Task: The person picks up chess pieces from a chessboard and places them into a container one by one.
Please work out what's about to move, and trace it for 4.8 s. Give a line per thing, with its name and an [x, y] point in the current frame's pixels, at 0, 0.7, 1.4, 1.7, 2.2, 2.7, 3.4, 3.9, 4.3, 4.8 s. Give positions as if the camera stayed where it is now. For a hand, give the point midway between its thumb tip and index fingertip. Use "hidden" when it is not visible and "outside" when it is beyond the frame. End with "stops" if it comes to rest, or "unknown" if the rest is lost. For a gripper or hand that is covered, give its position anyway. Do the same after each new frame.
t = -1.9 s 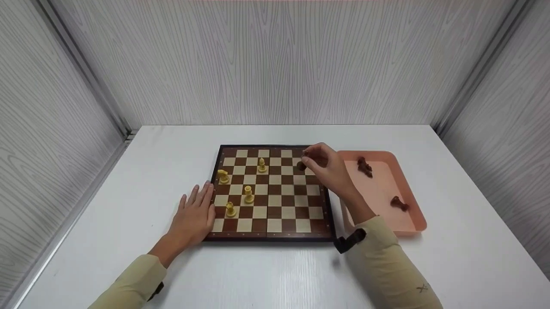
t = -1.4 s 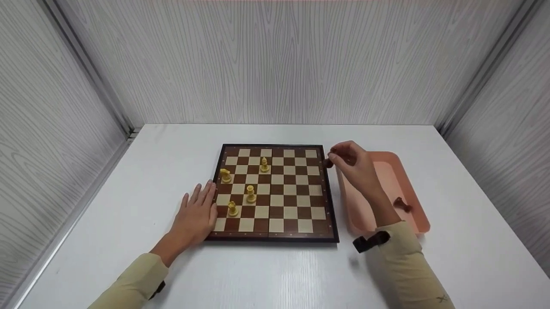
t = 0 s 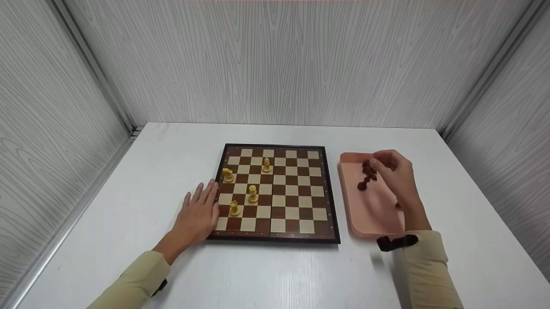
dark brown chess piece: [364, 183] [371, 181] [379, 180] stops
right hand: [369, 154] [356, 156] [333, 159] [321, 158] [300, 158] [287, 159] [275, 156] [270, 158] [265, 158] [264, 158]

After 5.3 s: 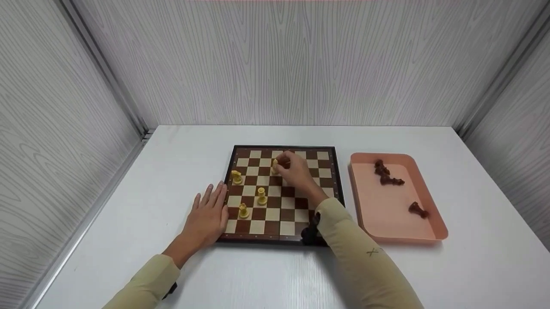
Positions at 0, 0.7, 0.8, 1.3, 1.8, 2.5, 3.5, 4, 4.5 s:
cream chess bishop: [275, 167] [275, 167] [275, 167] [276, 163] [282, 165] [303, 171] [353, 177] [378, 181] [384, 186]
right hand: [271, 159] [270, 158] [271, 158] [271, 154] [277, 157] [300, 163] [349, 169] [374, 173] [379, 178]

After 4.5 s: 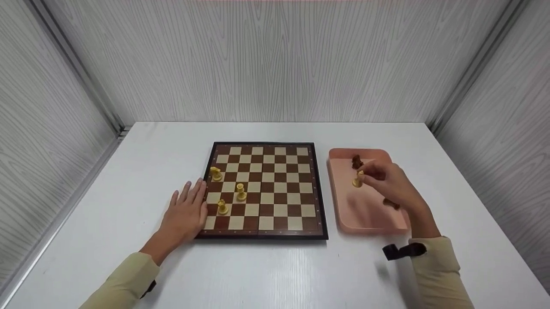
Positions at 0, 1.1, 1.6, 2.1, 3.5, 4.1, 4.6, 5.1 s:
cream chess bishop: [358, 179] [347, 219] stops
right hand: [354, 172] [338, 169] [311, 167] [278, 162] [217, 158] [214, 163] stops

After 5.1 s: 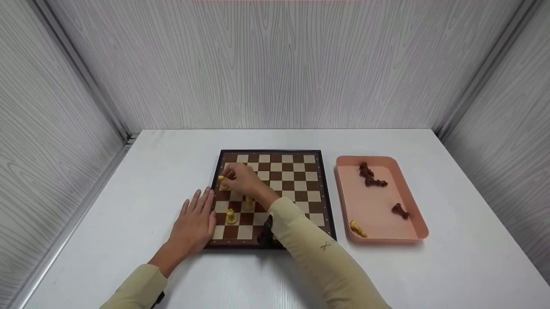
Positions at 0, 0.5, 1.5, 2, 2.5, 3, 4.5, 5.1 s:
cream chess knight: [223, 183] [223, 182] [237, 176] [256, 174] [269, 176] [295, 173] [360, 165] [363, 177]
right hand: [219, 175] [218, 174] [231, 166] [251, 167] [265, 167] [292, 166] [357, 157] [360, 168]

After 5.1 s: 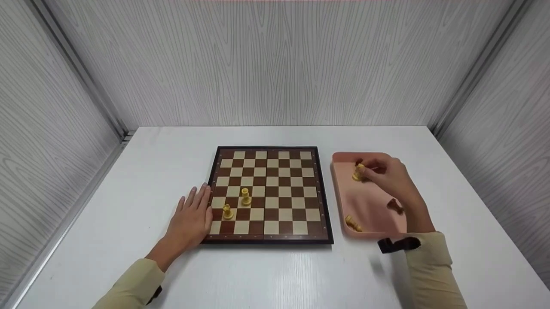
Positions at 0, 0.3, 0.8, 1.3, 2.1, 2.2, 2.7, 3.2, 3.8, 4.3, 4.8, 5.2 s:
right hand: [356, 164] [354, 169] [355, 170] [355, 168] [339, 164] [337, 164] [319, 166] [293, 173] [272, 182] [260, 184] [248, 187] [243, 188]

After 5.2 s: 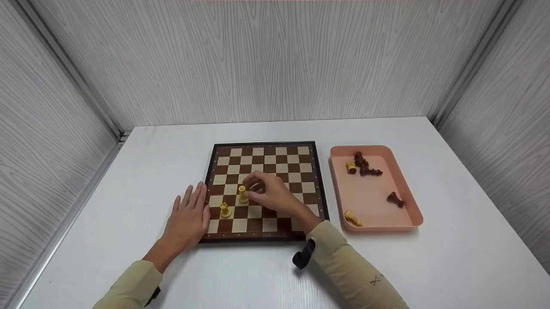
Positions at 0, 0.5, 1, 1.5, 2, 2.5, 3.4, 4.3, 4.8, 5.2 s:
cream chess rook: [243, 195] [243, 195] [242, 195] [242, 195] [241, 190] [253, 188] [287, 178] [331, 160] [340, 162] [348, 164]
right hand: [240, 185] [238, 187] [237, 187] [235, 187] [235, 182] [247, 180] [283, 169] [327, 151] [338, 153] [343, 155]

